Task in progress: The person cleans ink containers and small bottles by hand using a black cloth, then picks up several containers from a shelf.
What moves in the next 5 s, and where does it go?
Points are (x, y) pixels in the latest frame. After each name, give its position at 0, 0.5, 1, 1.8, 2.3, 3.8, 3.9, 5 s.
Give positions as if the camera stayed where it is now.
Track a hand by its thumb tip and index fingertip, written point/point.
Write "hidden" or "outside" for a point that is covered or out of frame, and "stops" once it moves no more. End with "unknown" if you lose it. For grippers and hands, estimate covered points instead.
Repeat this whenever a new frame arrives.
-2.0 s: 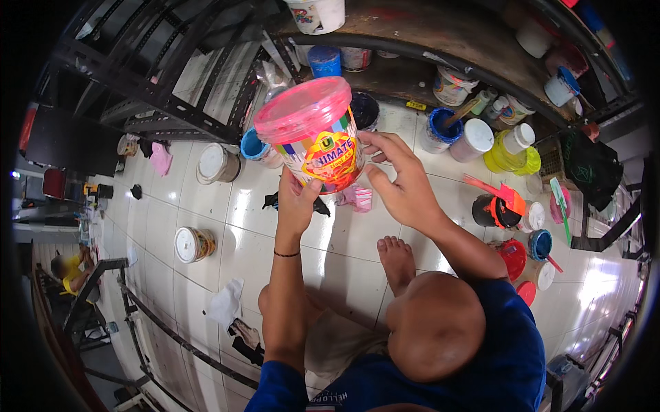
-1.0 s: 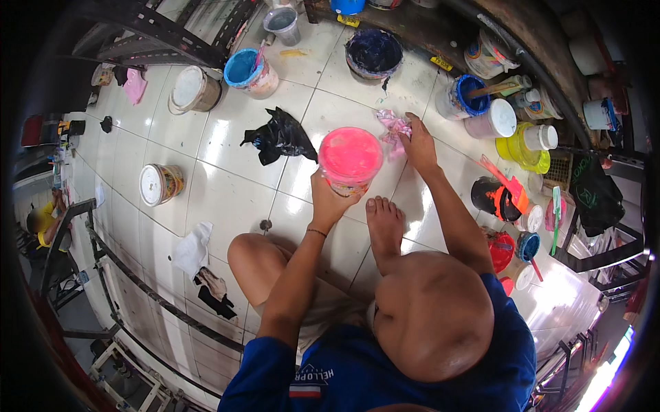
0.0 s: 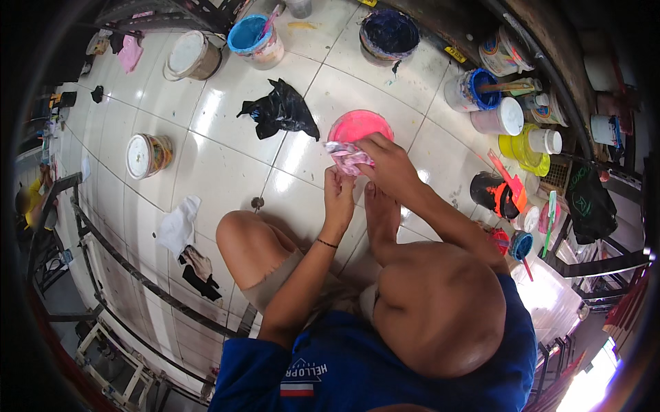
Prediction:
pink ink bucket with colorful label: (361, 134) (363, 146) (376, 128) (376, 139) (386, 121) (363, 102) (359, 101) (249, 49)
stained pink rag: (349, 157) (357, 102) (326, 139) (388, 112) (386, 139) (405, 22) (405, 15) (448, 70)
left hand: (350, 172)/(349, 168) (350, 163)/(346, 169) (355, 159)/(351, 161) (374, 167)/(371, 166) (370, 118)/(357, 108) (377, 125)/(357, 79) (370, 122)/(350, 75) (248, 108)/(227, 54)
right hand: (361, 165)/(359, 144) (365, 109)/(365, 94) (346, 132)/(342, 116) (396, 126)/(404, 113) (397, 154)/(406, 138) (410, 30)/(406, 23) (417, 20)/(409, 14) (404, 84)/(410, 40)

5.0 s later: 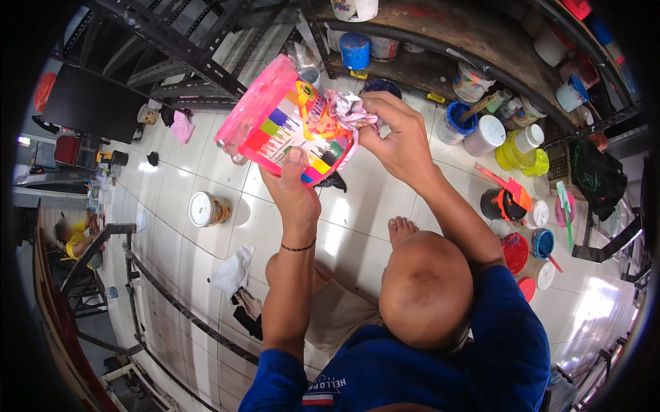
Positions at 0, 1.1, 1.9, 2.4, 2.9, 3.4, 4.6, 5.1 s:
pink ink bucket with colorful label: (289, 124) (272, 118) (248, 89) (268, 97) (237, 66) (234, 74) (288, 112) (280, 121)
stained pink rag: (351, 113) (349, 173) (356, 122) (361, 76) (309, 104) (323, 117) (322, 158) (307, 69)
left hand: (292, 146)/(279, 127) (270, 143)/(281, 121) (293, 107)/(229, 101) (262, 116)/(260, 100) (209, 98)/(246, 56) (221, 110)/(251, 73) (325, 154)/(287, 123) (322, 136)/(280, 118)
right hand: (362, 127)/(357, 105) (369, 161)/(358, 141) (367, 126)/(364, 107) (361, 91)/(357, 77) (305, 116)/(317, 85) (313, 119)/(331, 87) (347, 129)/(348, 106) (313, 114)/(295, 76)

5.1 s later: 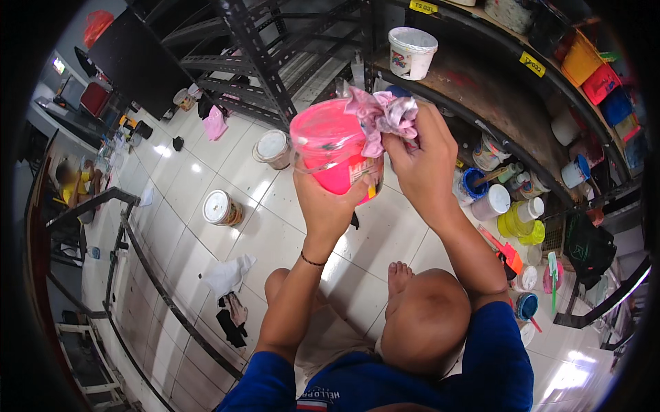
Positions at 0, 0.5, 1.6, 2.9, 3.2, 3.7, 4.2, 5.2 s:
pink ink bucket with colorful label: (335, 149) (361, 132) (392, 142) (360, 150) (361, 143) (337, 134) (355, 133) (343, 146)
stained pink rag: (382, 117) (308, 178) (471, 124) (410, 178) (424, 136) (402, 163) (423, 126) (347, 162)
left hand: (370, 172)/(337, 147) (375, 181)/(346, 149) (401, 202)/(362, 132) (358, 167)/(357, 145) (359, 160)/(353, 137) (347, 152)/(333, 135) (341, 163)/(345, 134) (359, 166)/(333, 149)
right hand: (374, 153)/(373, 120) (350, 181)/(332, 161) (450, 132)/(449, 107) (408, 183)/(409, 159) (422, 147)/(428, 127) (388, 176)/(393, 160) (414, 133)/(414, 116) (369, 168)/(355, 147)

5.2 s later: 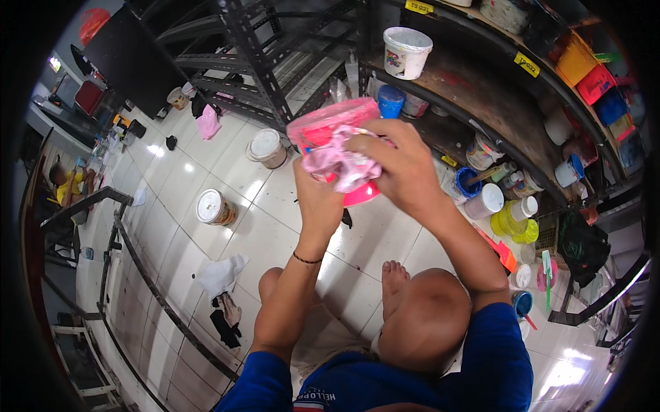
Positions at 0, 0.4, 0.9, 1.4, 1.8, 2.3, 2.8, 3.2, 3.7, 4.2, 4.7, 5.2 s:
pink ink bucket with colorful label: (338, 144) (334, 155) (316, 145) (293, 161) (289, 175) (297, 179) (304, 181) (290, 181) (323, 179) (390, 223) stops
stained pink rag: (342, 160) (353, 159) (414, 110) (305, 104) (274, 206) (291, 200) (256, 174) (340, 109) (326, 207) (407, 191) (379, 209) (414, 207)
left hand: (354, 165)/(328, 147) (345, 169)/(321, 154) (331, 158)/(310, 138) (305, 191)/(294, 149) (308, 197)/(284, 164) (308, 205)/(285, 169) (339, 197)/(295, 164) (325, 219)/(272, 172) (351, 220)/(308, 173) (386, 246)/(374, 216) (378, 236)/(370, 241) (283, 222)/(316, 214)
right hand: (365, 166)/(351, 144) (372, 161)/(360, 143) (408, 133)/(407, 112) (323, 125)/(319, 88) (323, 186)/(287, 168) (335, 184)/(304, 168) (305, 167)/(281, 140) (345, 119)/(345, 103) (352, 204)/(337, 184) (408, 199)/(410, 192) (391, 223)/(392, 207) (424, 218)/(435, 203)

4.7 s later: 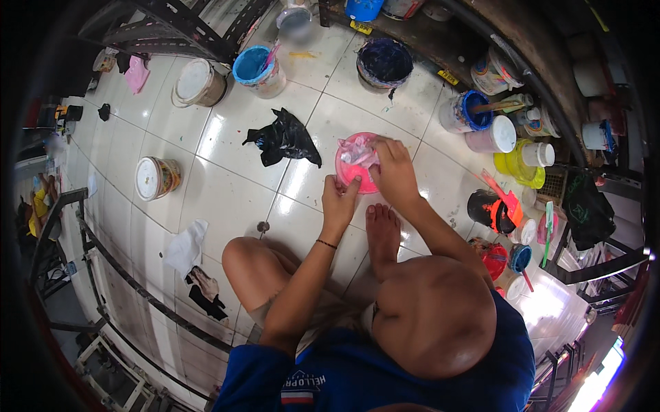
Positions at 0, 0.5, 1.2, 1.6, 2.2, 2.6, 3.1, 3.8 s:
stained pink rag: (358, 153) (404, 141) (402, 147) stops
stained beige rag: (204, 282) (204, 282) (204, 282) (203, 279) (184, 255) (354, 160) (353, 181) (369, 143)
left hand: (358, 179)/(346, 184) (229, 184)/(269, 161) (207, 292)/(200, 299) (212, 283)/(200, 286) (189, 260)/(194, 250) (311, 207)/(305, 185) (348, 184)/(344, 181) (343, 172)/(343, 178)
right hand: (375, 164)/(375, 144) (415, 149)/(429, 130) (449, 136)/(456, 120) (445, 140)/(446, 124) (367, 188)/(352, 152) (365, 167)/(354, 142) (362, 186)/(355, 177) (374, 151)/(370, 145)

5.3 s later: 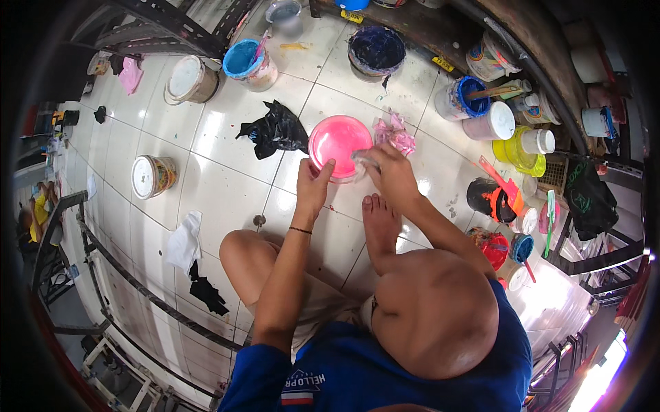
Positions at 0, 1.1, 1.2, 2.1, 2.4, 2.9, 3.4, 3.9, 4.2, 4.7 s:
pink ink bucket with colorful label: (340, 148) (331, 165) (332, 164) (342, 175) (347, 170) (367, 187) (308, 172) (120, 184) (131, 173) (129, 174)
stained beige rag: (363, 161) (369, 160) (355, 149) (344, 150) (315, 157) (335, 175) (407, 181) (348, 182) (350, 183) (349, 203)
left hand: (334, 160)/(321, 164) (316, 158)/(306, 168) (321, 159)/(309, 165) (335, 187)/(334, 193) (328, 165)/(321, 170) (358, 183)/(351, 190) (298, 175)/(300, 186) (113, 193)/(122, 191) (117, 188)/(125, 183) (118, 186)/(127, 174)
right hand: (367, 162)/(362, 154) (372, 154)/(373, 154) (354, 142)/(355, 138) (344, 150)/(340, 143) (330, 154)/(327, 152) (345, 172)/(340, 170) (401, 177)/(394, 170) (354, 182)/(350, 176) (351, 186)/(350, 180) (347, 203)/(346, 197)

